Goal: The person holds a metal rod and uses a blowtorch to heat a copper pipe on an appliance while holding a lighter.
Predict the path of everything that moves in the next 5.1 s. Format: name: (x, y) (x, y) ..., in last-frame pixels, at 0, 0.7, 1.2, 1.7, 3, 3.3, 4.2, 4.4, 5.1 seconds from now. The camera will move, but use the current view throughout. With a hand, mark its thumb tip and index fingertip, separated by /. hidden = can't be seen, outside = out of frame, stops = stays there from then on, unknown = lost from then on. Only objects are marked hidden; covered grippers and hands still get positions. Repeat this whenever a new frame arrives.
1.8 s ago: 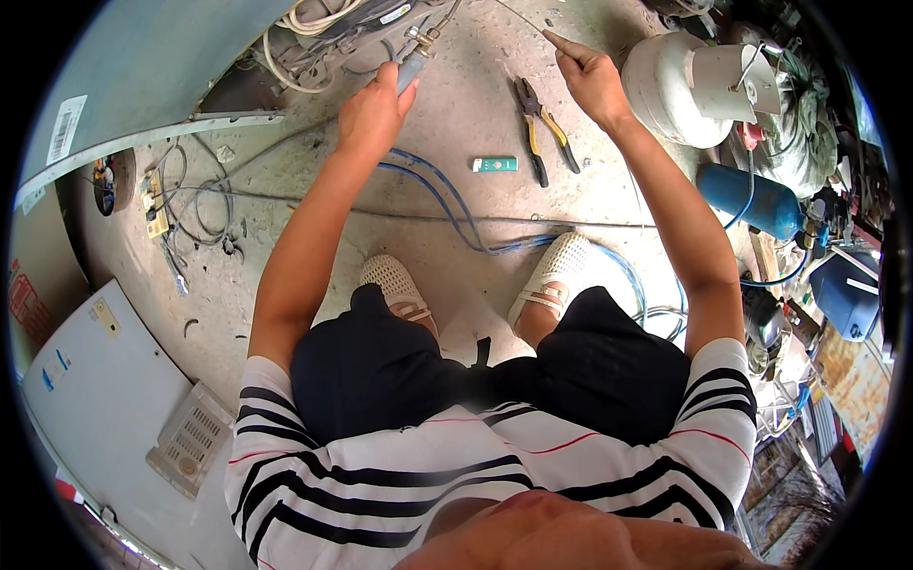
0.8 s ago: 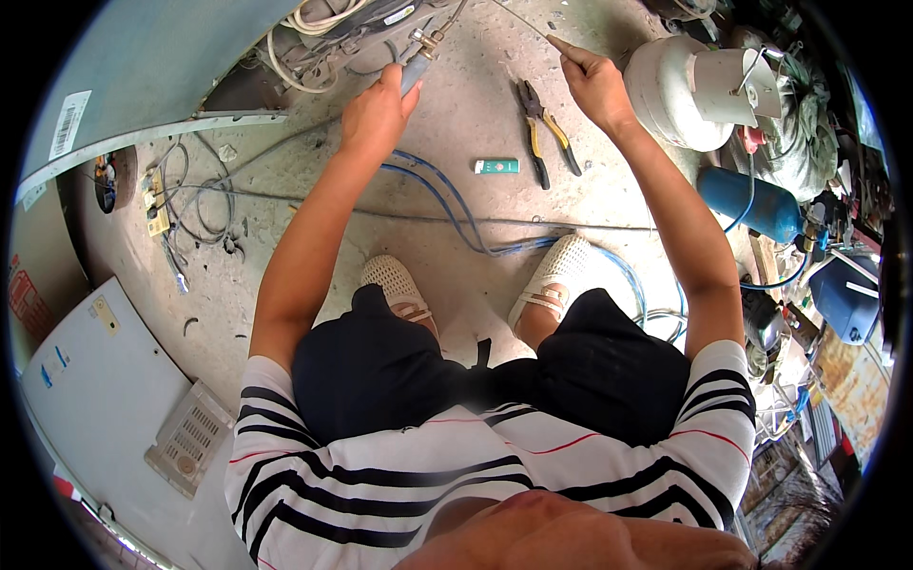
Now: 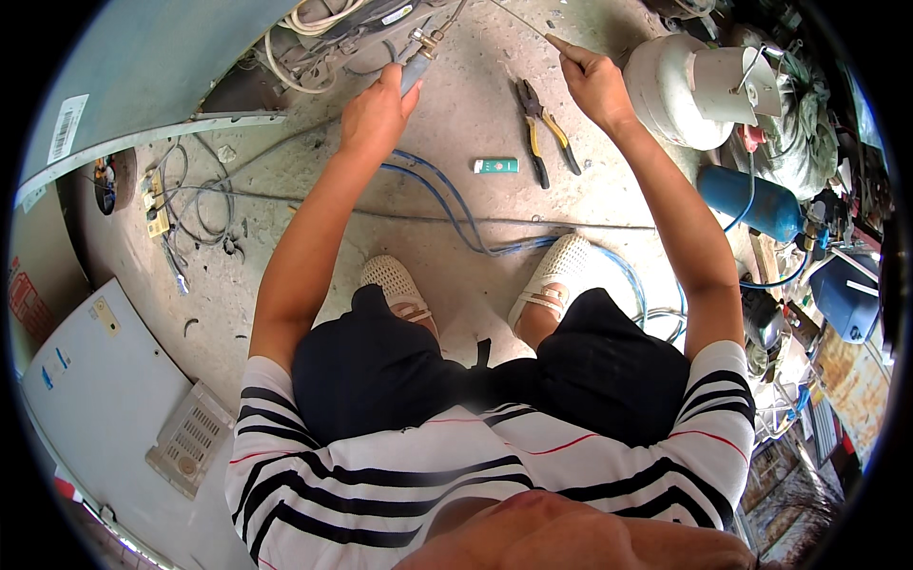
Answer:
long thin brazing rod: (536, 28) (534, 28) (537, 26) (538, 24) (538, 21) (538, 22) (541, 25) (587, 45) (614, 104)
right hand: (568, 60)/(550, 41) (565, 56)/(549, 34) (564, 53)/(551, 38) (571, 56)/(553, 35) (573, 53)/(555, 32) (574, 53)/(556, 34) (577, 56)/(562, 38) (607, 72)/(599, 67) (623, 127)/(621, 126)

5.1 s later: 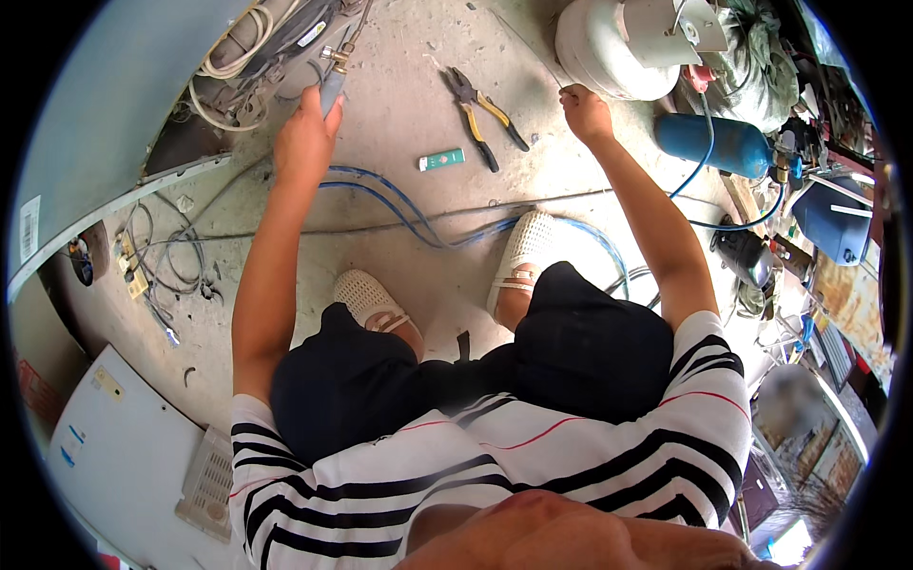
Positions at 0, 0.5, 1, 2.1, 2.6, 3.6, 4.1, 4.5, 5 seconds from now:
gas blowtorch with grey handle: (334, 81) (334, 83) (335, 86) (336, 83) (345, 97) stops
long thin brazing rod: (549, 73) (529, 114) (514, 89) (514, 89) (514, 89) (514, 89) (514, 89) hidden hidden
short thin brazing rod: hidden hidden (497, 113) (464, 5) outside (443, 5) (432, 17) (417, 13) outside
left hand: (340, 99)/(318, 96) (341, 101)/(318, 98) (343, 103)/(320, 99) (335, 107)/(315, 98) (347, 117)/(324, 107) stops
right hand: (567, 93)/(565, 92) (533, 103)/(533, 98) (507, 137)/(515, 127) (483, 14)/(475, 10) outside (447, 3)/(449, 5) (430, 21)/(428, 36) (433, 18)/(444, 16) outside

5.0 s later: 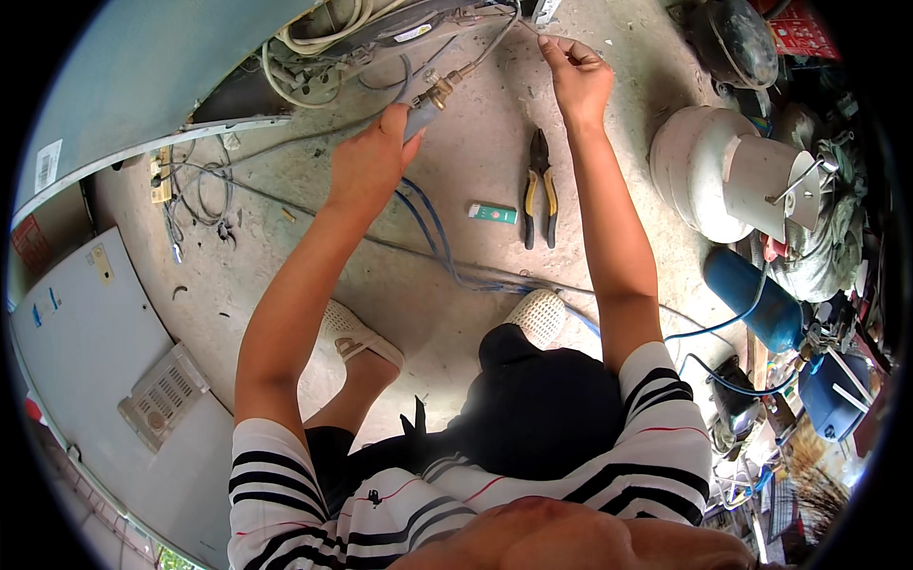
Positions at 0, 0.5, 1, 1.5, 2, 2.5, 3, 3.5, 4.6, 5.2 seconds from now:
right hand: (545, 42)/(548, 43) (542, 39)/(547, 40) (546, 45)/(548, 46) (544, 42)/(546, 43) (538, 36)/(540, 36) (531, 31)/(534, 32) (527, 34)/(530, 36) stops

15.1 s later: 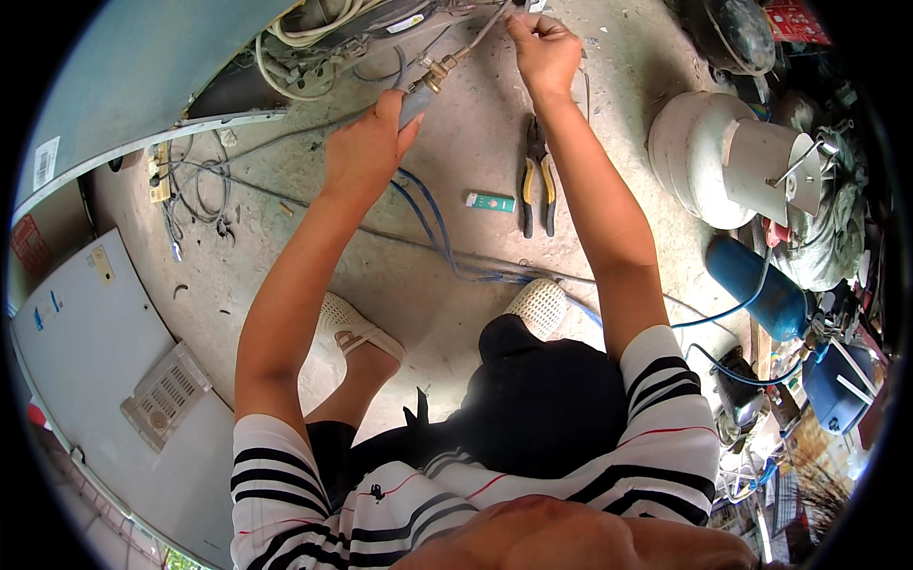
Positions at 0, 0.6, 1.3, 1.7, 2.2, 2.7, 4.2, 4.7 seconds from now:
gas blowtorch with grey handle: (418, 96) (419, 96) (418, 96) (419, 96) (421, 101) (423, 103) (488, 187) (524, 215)
short thin brazing rod: (505, 16) (502, 15) (499, 17) (498, 17) (510, 25) (533, 35) (603, 162) (603, 162)
right hand: (507, 16)/(513, 21) (507, 21)/(513, 25) (503, 22)/(503, 31) (504, 23)/(500, 34) (518, 32)/(513, 43) (536, 47)/(535, 55) (534, 194)/(520, 176) (535, 221)/(517, 192)

